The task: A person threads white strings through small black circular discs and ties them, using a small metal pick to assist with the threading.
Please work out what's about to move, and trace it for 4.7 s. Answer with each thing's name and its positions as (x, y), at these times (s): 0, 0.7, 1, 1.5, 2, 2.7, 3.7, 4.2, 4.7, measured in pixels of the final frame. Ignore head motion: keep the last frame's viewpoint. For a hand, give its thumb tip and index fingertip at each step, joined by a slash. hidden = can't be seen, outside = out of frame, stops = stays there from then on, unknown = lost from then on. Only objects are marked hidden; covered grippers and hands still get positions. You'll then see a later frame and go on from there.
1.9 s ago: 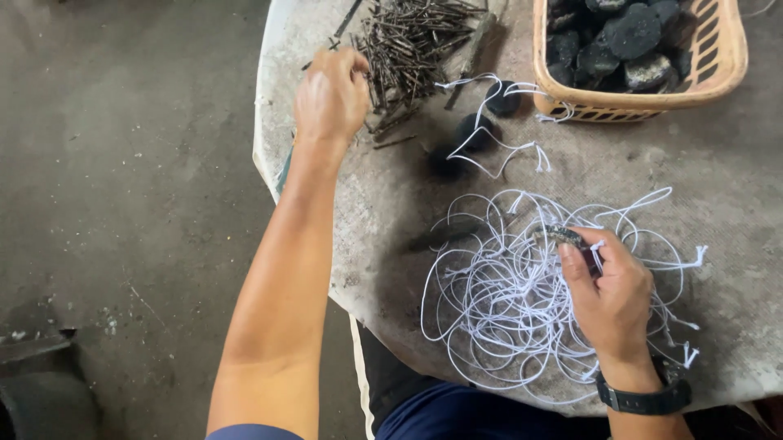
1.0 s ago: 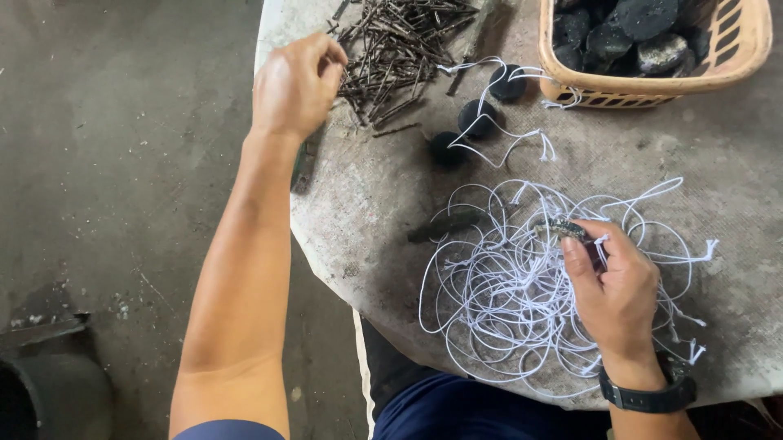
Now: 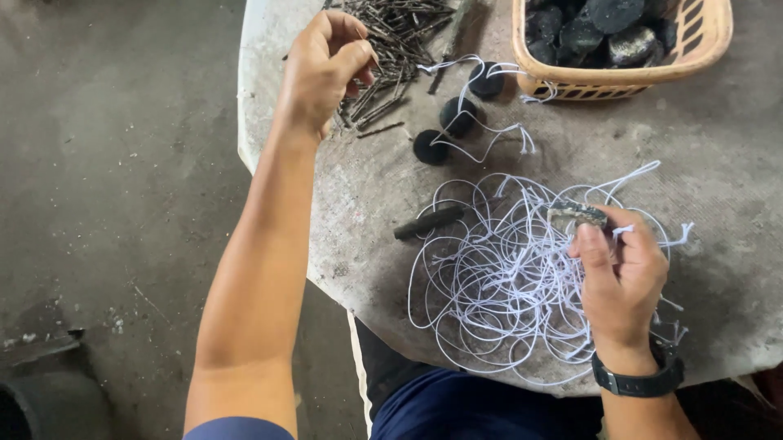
speckled gray-black disc: (577, 215) (581, 225) (587, 225) (596, 222) (583, 218) (589, 223) (579, 226) (526, 217) (503, 271)
knotted white string loop: (620, 232) (636, 230) (646, 228) (653, 228) (643, 230) (649, 229) (668, 248) (602, 248) (594, 260)
short thin dark stick: (373, 59) (584, 216) (596, 227) (607, 224) (588, 213) (584, 222) (550, 217) (532, 214) (507, 267)
left hand: (362, 49)/(367, 36) (573, 210)/(573, 210) (582, 226)/(579, 223) (592, 226)/(588, 224) (574, 211)/(569, 210) (575, 223)/(565, 220) (574, 228)/(565, 223) (509, 209)/(499, 229) (481, 264)/(492, 270)
right hand: (585, 227)/(585, 213) (609, 222)/(606, 203) (620, 222)/(613, 211) (624, 223)/(628, 218) (608, 232)/(614, 211) (607, 229)/(619, 216) (639, 246)/(632, 225) (670, 269)/(662, 256) (663, 251)/(658, 253)

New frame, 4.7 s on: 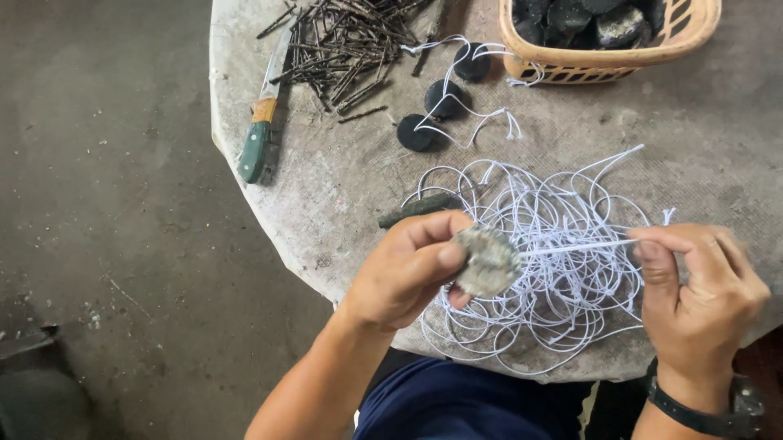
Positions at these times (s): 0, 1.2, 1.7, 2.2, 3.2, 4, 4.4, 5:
speckled gray-black disc: (486, 260) (582, 132) (582, 132) (558, 141) (521, 97) (524, 73) hidden hidden
orange plastic basket of discs: (606, 34) (606, 34) (606, 34) (606, 34) (679, 21) (673, 20) (675, 3) (689, 4)
knotted white string loop: (577, 247) (540, 118) (540, 118) (527, 115) hidden (483, 109) (492, 104) (492, 104)
black disc with white string: (444, 99) (444, 99) hidden hidden hidden (480, 38) hidden hidden
black disc with white string: (472, 62) (472, 62) (472, 62) (472, 62) (477, 60) (508, 16) outside outside
left hand: (463, 253)/(474, 260) (453, 58)/(454, 52) (542, 116)/(522, 96) (497, 124)/(473, 137) (490, 128)/(506, 82) (491, 95)/(497, 51) outside (663, 22)/(647, 14)
right hand: (645, 236)/(640, 239) (645, 117)/(643, 94) (650, 110)/(653, 91) (619, 116)/(691, 41) (689, 100)/(721, 93) (693, 101)/(722, 90) (706, 100)/(728, 91) (751, 95)/(773, 68)

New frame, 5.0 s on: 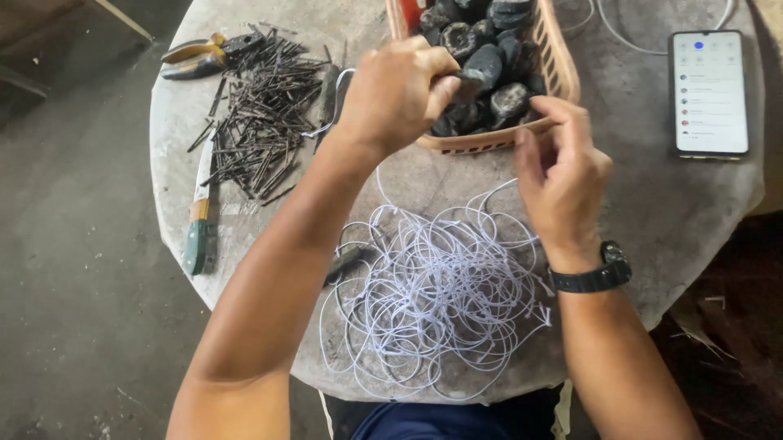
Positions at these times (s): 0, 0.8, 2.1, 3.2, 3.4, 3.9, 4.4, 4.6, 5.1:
dark disc with a mottled purple face: (465, 83) (450, 161) (418, 189) (259, 248) (273, 244) stops
metal pick with a dark handle: (346, 260) (326, 261) (398, 235) (246, 279) (259, 274) stops
orange plastic basket of discs: (485, 64) (484, 97) stops
knotted white string loop: hidden hidden hidden (323, 236) (323, 236) (323, 236) (323, 236) (323, 236) (342, 255)
left hand: (461, 84)/(455, 77) (339, 268)/(322, 261) (401, 250)/(405, 200) (251, 273)/(251, 263) (262, 268)/(262, 258) (263, 268)/(263, 258) (261, 270)/(262, 258) stops
right hand: (517, 130)/(535, 104) (463, 176)/(467, 161) (430, 207)/(438, 193) (603, 194)/(597, 191) (521, 242)/(523, 243) (432, 270)/(436, 263) (387, 247)/(391, 240) (371, 249)/(365, 239) (370, 268)/(368, 255)

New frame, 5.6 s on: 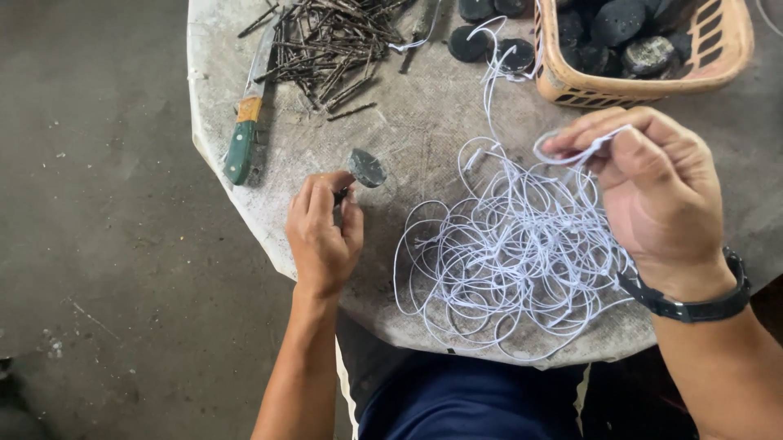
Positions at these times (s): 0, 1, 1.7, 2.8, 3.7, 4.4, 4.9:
dark disc with a mottled purple face: (367, 167) (565, 228) (565, 274) (590, 261) (595, 302) (551, 319) (547, 320)
metal pick with a dark handle: (339, 197) hidden hidden hidden (389, 198) (380, 138) (380, 138)
knotted white string loop: (569, 156) (656, 262) (611, 262) hidden (583, 316) hidden hidden
left hand: (346, 196)/(348, 181) (542, 232)/(544, 225) (550, 281)/(533, 287) (538, 301)/(575, 275) (433, 183)/(449, 178) unknown
right hand: (617, 140)/(588, 147) outside (710, 192)/(715, 202) (600, 275)/(607, 252) (605, 315)/(615, 293) (561, 330)/(566, 308) (556, 327)/(557, 309)

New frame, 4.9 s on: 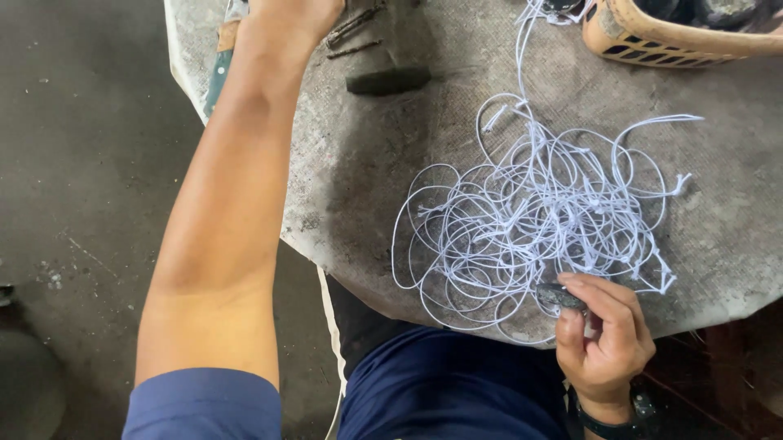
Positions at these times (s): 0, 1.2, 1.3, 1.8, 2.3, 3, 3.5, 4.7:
dark disc with a mottled purple face: (562, 297) (582, 294) (592, 292) (586, 256) (573, 256) (562, 268) (569, 262) (576, 268)
knotted white string loop: hidden (573, 310) (590, 313) (600, 274) (581, 266) (571, 272) (573, 272) (580, 288)
short thin dark stick: hidden (319, 67) (316, 73) (358, 94) (560, 252) (562, 260) (565, 258) (555, 273)
left hand: (304, 2)/(291, 5) (285, 68)/(304, 67) (296, 81)/(305, 74) (339, 115)/(338, 114) (511, 250)/(530, 242) (525, 260)/(547, 254) (532, 265)/(552, 253) (556, 282)/(536, 257)
right hand: (572, 306)/(575, 286) (592, 305)/(595, 282) (604, 298)/(598, 280) (594, 285)/(582, 232) (591, 282)/(601, 228) (600, 285)/(581, 245) (587, 287)/(574, 225) (585, 282)/(570, 243)

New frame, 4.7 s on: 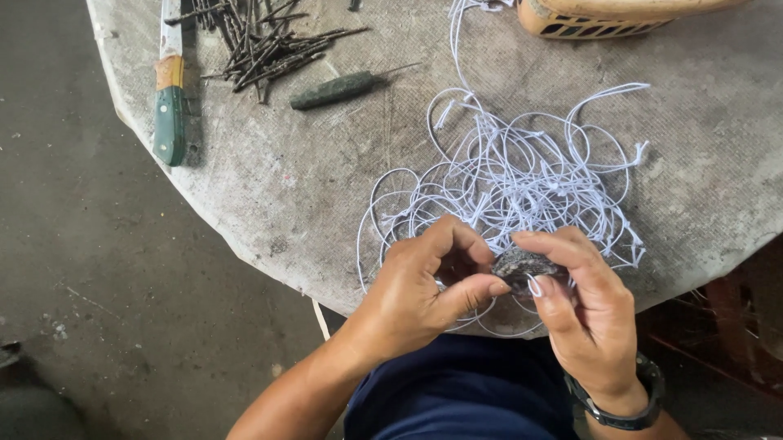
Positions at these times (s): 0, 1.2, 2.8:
dark disc with a mottled purple face: (526, 268) (449, 238) hidden
knotted white string loop: (535, 286) (524, 265) (466, 6)
short thin dark stick: (504, 276) (450, 246) hidden
left hand: (505, 286)/(484, 262) (432, 243)/(438, 232) outside
right hand: (538, 280)/(521, 241) (555, 296)/(553, 278) (641, 263)/(638, 240)

